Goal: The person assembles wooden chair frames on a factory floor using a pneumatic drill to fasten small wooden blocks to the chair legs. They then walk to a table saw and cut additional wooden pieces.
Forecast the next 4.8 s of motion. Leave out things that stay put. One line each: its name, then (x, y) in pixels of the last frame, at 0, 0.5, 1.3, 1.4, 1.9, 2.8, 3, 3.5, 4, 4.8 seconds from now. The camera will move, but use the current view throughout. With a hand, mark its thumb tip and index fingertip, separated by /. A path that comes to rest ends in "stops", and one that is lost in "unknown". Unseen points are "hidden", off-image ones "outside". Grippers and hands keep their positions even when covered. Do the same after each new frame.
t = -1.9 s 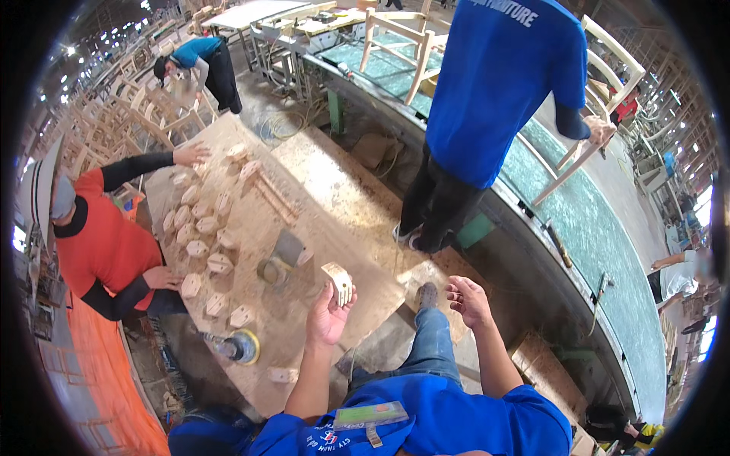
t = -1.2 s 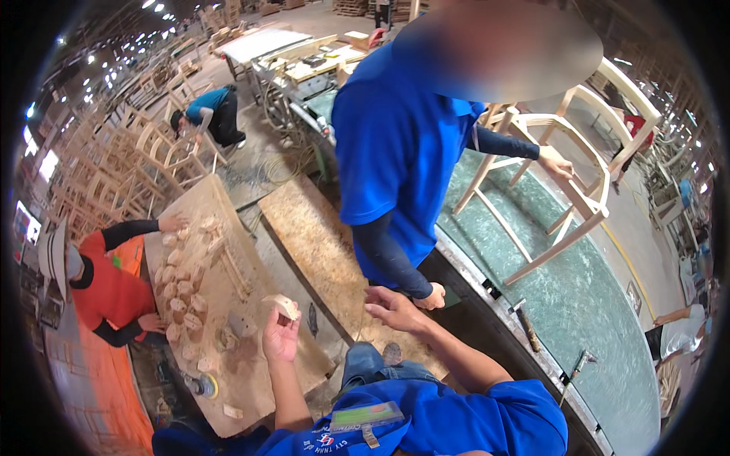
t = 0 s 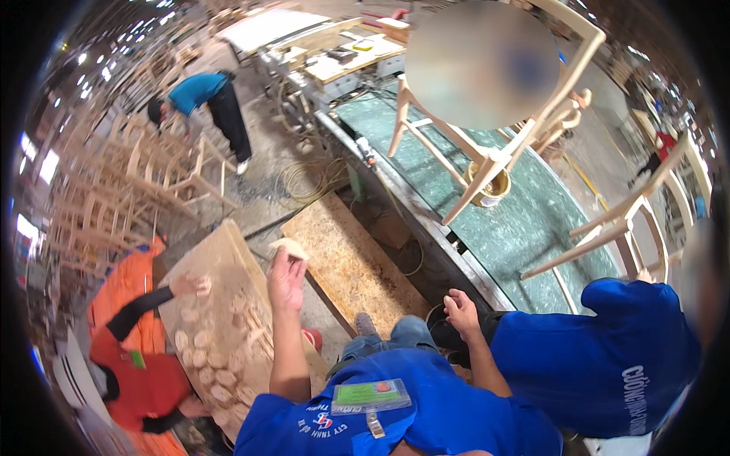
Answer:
small wooden corner block: (291, 249) (374, 152) (346, 117) (347, 119) (349, 93) (522, 127) stops
silver and black pneumatic screwdriver: (366, 152) (366, 152) (366, 152) (366, 152) (363, 152) (504, 235) (522, 218) (528, 164) stops
left hand: (281, 250)/(286, 245) (365, 152)/(370, 150) (340, 113)/(342, 118) (342, 116)/(343, 119) (344, 89)/(345, 92) (523, 126)/(521, 130) (526, 127)/(525, 132) stops
right hand: (444, 298)/(448, 291) (448, 245)/(447, 242) (376, 174)/(382, 168) (366, 165)/(374, 156) (359, 156)/(367, 151) (488, 228)/(508, 239) (508, 214)/(531, 220) (518, 165)/(538, 164) stops

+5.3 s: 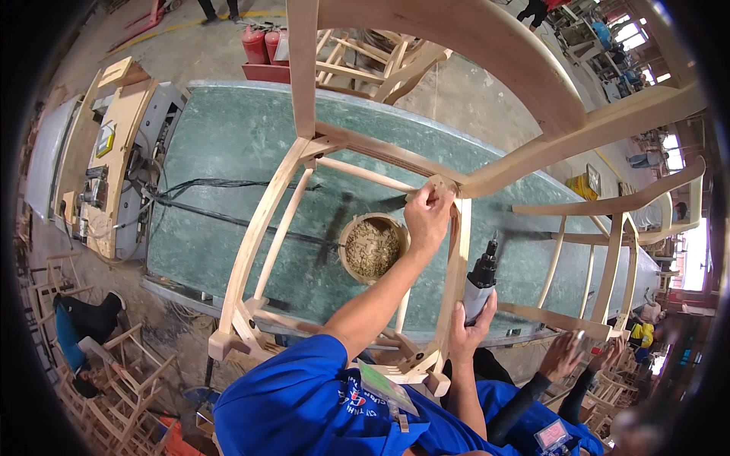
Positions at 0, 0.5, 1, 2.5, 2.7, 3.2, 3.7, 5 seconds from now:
silver and black pneumatic screwdriver: (478, 292) (480, 292) (477, 290) (427, 367) (418, 376) (410, 369) (403, 367) (436, 341)
left hand: (451, 191)/(448, 189) (455, 188)/(449, 184) (382, 251)/(381, 247) (417, 235)/(424, 224) (418, 231)/(423, 223) (427, 246)/(421, 244) (422, 248)/(416, 246) (395, 347)/(393, 341)
right hand: (460, 305)/(492, 288) (463, 304)/(494, 288) (459, 303)/(489, 286) (433, 348)/(440, 302) (416, 359)/(432, 309) (406, 354)/(419, 312) (397, 355)/(419, 309) (424, 328)/(450, 299)

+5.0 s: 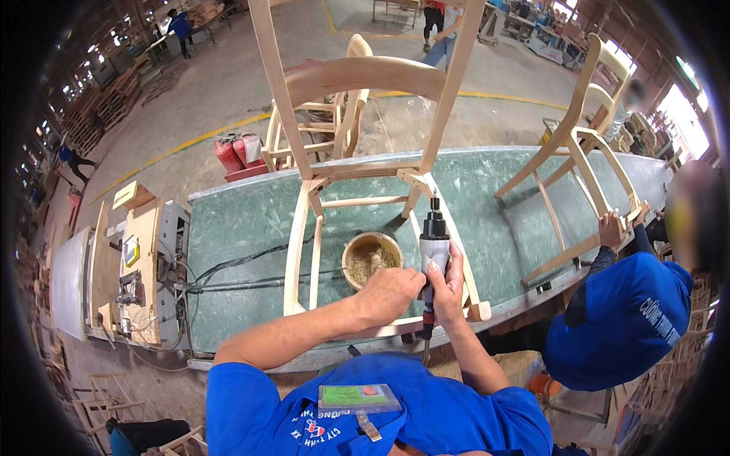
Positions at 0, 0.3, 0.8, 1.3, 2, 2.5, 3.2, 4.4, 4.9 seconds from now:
silver and black pneumatic screwdriver: (433, 251) (422, 282) (421, 286) (431, 241) (427, 244) (424, 235) (421, 224) (435, 256) (428, 256)
left hand: (419, 292)/(415, 287) (385, 227)/(386, 232) (393, 226)/(389, 232) (406, 191)/(405, 190) (422, 187)/(423, 186) (421, 182)/(420, 174) (421, 187)/(421, 180) (367, 270)/(365, 271) (360, 268)/(360, 269)
right hand: (432, 264)/(444, 241) (419, 290)/(429, 264) (426, 293)/(425, 270) (434, 243)/(437, 232) (426, 244)/(436, 236) (423, 234)/(432, 227) (421, 220)/(426, 217) (434, 259)/(440, 250) (428, 261)/(434, 252)

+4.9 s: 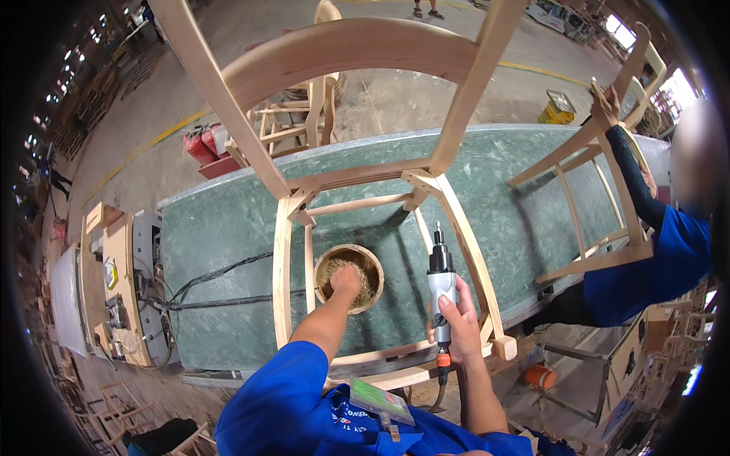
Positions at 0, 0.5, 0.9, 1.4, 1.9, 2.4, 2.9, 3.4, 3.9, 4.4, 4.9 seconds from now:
silver and black pneumatic screwdriver: (441, 287) (427, 280) (421, 276) (424, 254) (421, 248) (419, 240) (418, 234) (420, 276) (424, 272) (426, 268) (403, 289)
left hand: (354, 276)/(354, 275) (396, 215)/(393, 211) (404, 201)/(400, 198) (413, 191)/(416, 188) (413, 188)/(419, 185) (415, 189)/(418, 187) (387, 181)/(382, 169) (371, 233)/(364, 239) (353, 295)/(348, 291) (348, 283)/(343, 278) (377, 211)/(381, 202)
right hand: (443, 298)/(448, 277) (425, 292)/(433, 268) (418, 287)/(426, 262) (420, 262)/(431, 242) (417, 255)/(428, 237) (411, 245)/(428, 227) (410, 239)/(427, 221) (417, 283)/(429, 266) (421, 277)/(433, 259) (421, 269)/(430, 253) (395, 296)/(411, 270)

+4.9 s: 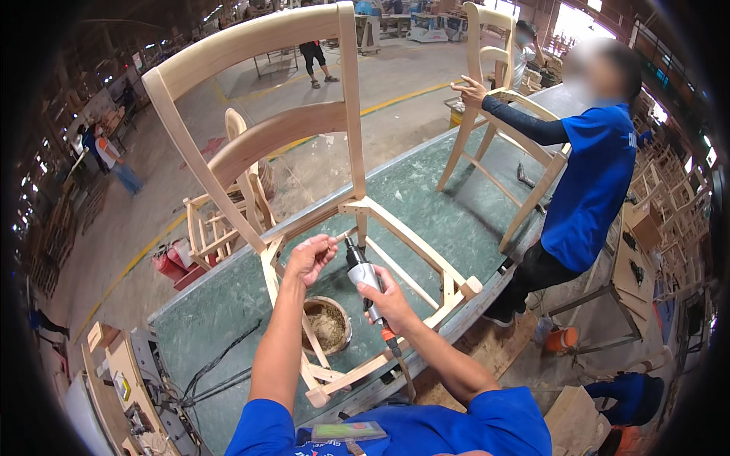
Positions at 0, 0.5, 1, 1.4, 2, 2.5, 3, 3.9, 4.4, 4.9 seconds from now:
silver and black pneumatic screwdriver: (365, 282) (340, 295) (336, 278) (346, 254) (345, 248) (353, 249) (348, 242) (349, 241) (342, 260) (349, 263)
left hand: (326, 241)/(328, 236) (316, 237)/(317, 234) (337, 229)/(339, 226) (361, 210)/(366, 213) (358, 209)/(361, 211) (365, 226)/(372, 221) (347, 225)/(352, 223) (356, 226)/(356, 225) (352, 219)/(352, 218) (356, 215)/(358, 219)
right hand: (360, 285)/(366, 268) (337, 301)/(344, 281) (333, 284)/(341, 275) (339, 252)/(351, 252) (337, 243)/(351, 242) (345, 244)/(361, 244) (338, 236)/(358, 236) (340, 238)/(360, 237) (334, 263)/(350, 256) (342, 267)/(357, 259)

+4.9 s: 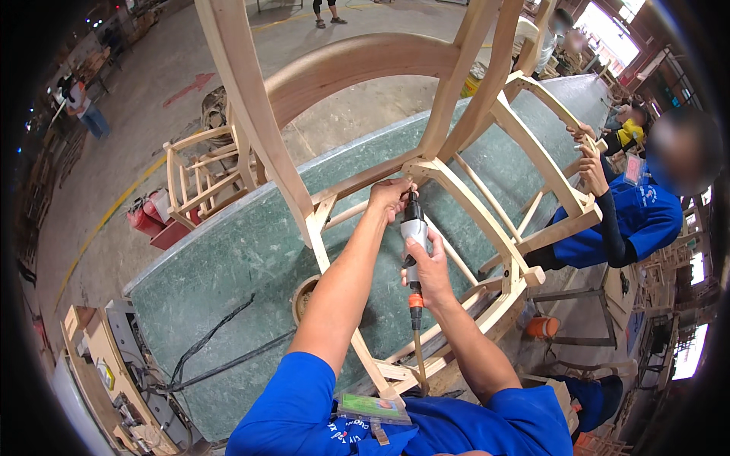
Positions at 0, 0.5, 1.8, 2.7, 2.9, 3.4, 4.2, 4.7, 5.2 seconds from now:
silver and black pneumatic screwdriver: (414, 236) (416, 236) (403, 210) (465, 364) (430, 420) (321, 441) (298, 421) (303, 410) (301, 419)
left hand: (411, 176)/(411, 181) (417, 178)/(419, 179) (395, 175)/(397, 184) (325, 251)/(331, 242) (309, 357)/(320, 351) (297, 426)/(319, 424) (275, 421)/(283, 415) (275, 410)/(283, 408) (283, 403)/(296, 402)
right hand: (410, 241)/(419, 231) (413, 240)/(421, 232) (393, 204)/(413, 204) (472, 384)/(469, 338) (432, 438)/(426, 397) outside/(322, 435) (395, 423)/(402, 406) (445, 422)/(448, 422) (409, 436)/(410, 436)

